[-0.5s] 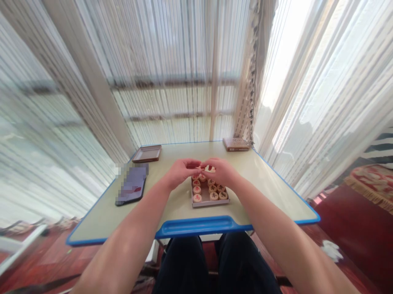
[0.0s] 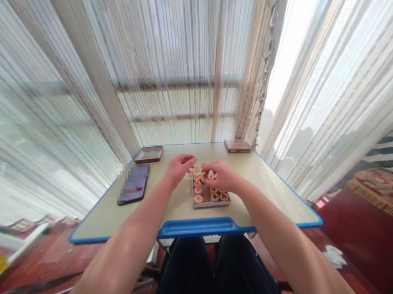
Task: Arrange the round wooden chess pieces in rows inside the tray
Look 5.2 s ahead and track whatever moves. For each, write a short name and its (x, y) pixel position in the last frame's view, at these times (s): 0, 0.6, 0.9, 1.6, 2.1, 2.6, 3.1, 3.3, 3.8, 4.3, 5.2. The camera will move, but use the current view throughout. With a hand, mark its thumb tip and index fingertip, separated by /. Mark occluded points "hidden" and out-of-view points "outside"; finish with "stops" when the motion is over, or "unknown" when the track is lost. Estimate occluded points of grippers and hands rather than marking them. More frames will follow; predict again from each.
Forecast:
round wooden chess piece: (203, 177) (206, 189) (205, 188) (205, 185) (205, 183) (204, 185) (204, 185) (204, 185) (204, 185) hidden hidden
round wooden chess piece: hidden (214, 165) (214, 165) (214, 165) (214, 165) (215, 165) (215, 166) (217, 165) (220, 164) (203, 181) (203, 181)
left hand: (197, 160)/(195, 159) (197, 159)/(195, 164) (197, 159)/(195, 165) (197, 158)/(197, 165) (197, 159)/(197, 165) (197, 159)/(196, 165) (191, 171)/(198, 169) (191, 171)/(198, 168) (191, 170)/(197, 168) (196, 168)/(197, 164) (194, 168)/(197, 164)
right hand: (205, 180)/(202, 174) (207, 191)/(208, 190) (206, 190)/(207, 190) (205, 188)/(205, 187) (205, 187)/(205, 186) (209, 171)/(206, 170) (222, 168)/(215, 167) (222, 166)/(217, 165) (220, 165)/(219, 164) (204, 185)/(202, 184) (203, 186)/(204, 186)

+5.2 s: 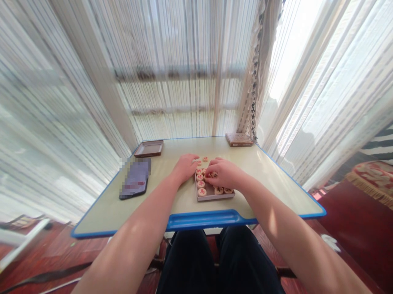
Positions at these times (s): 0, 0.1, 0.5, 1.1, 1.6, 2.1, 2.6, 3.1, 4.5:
round wooden chess piece: hidden hidden hidden (189, 159) (205, 160) (207, 161) (209, 180) (209, 188) (210, 193)
left hand: (196, 162)/(199, 159) (198, 162)/(202, 160) (193, 163)/(200, 162) (193, 161)/(193, 159) (206, 162)/(202, 155) (208, 164)/(205, 157) (203, 158)/(202, 156) (204, 159)/(203, 157) (192, 169)/(196, 168)
right hand: (207, 180)/(207, 180) (207, 180)/(207, 180) (210, 170)/(207, 166) (213, 165)/(210, 155) (209, 162)/(207, 160) (208, 164)/(206, 161) (210, 183)/(209, 180) (211, 190)/(213, 190) (213, 176)/(208, 177)

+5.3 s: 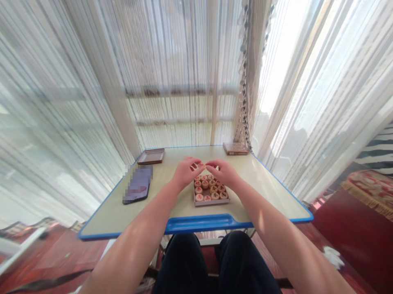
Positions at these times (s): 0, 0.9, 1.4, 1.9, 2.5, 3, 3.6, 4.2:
round wooden chess piece: (202, 167) (206, 168) (206, 167) (206, 171) (205, 187) (206, 190) stops
left hand: (204, 168)/(202, 164) (206, 172)/(208, 167) (208, 173)/(207, 168) (208, 176)/(209, 172) (195, 170)/(200, 166) (196, 172)/(201, 169) (197, 173)/(201, 171) (192, 170)/(198, 170)
right hand: (208, 167)/(205, 167) (208, 165)/(208, 165) (208, 170)/(207, 167) (209, 175)/(207, 170) (210, 193)/(208, 190) (209, 193)/(209, 195) (210, 193)/(205, 194) (209, 189)/(206, 191)

